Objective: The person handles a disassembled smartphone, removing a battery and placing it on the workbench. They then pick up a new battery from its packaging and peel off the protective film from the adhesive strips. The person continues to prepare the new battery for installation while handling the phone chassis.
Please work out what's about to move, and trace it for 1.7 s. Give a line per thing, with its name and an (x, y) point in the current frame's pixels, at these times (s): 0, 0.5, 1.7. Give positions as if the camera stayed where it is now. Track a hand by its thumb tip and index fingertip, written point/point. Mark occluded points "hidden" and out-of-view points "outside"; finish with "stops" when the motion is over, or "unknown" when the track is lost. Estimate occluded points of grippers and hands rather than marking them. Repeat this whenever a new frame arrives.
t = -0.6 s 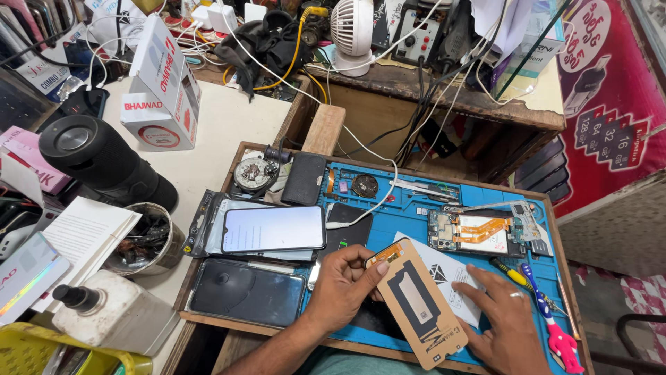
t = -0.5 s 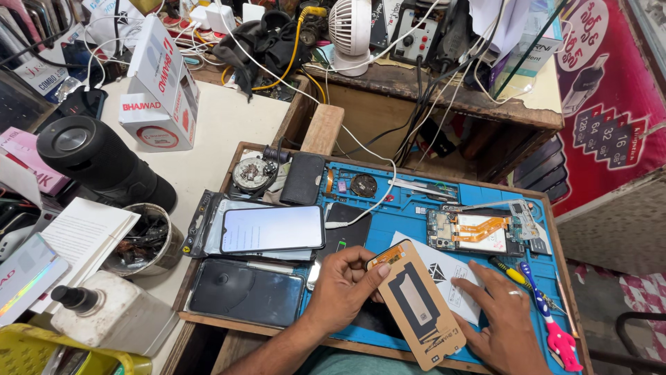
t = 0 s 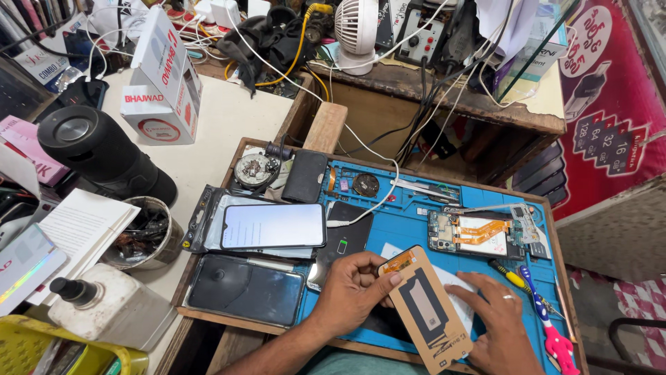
tan-backed phone display panel: (425, 308) (432, 305) (431, 282)
left hand: (395, 276)/(396, 276) (403, 283)/(402, 277) (399, 334)/(410, 321)
right hand: (447, 334)/(451, 286) (490, 321)/(486, 289) unknown

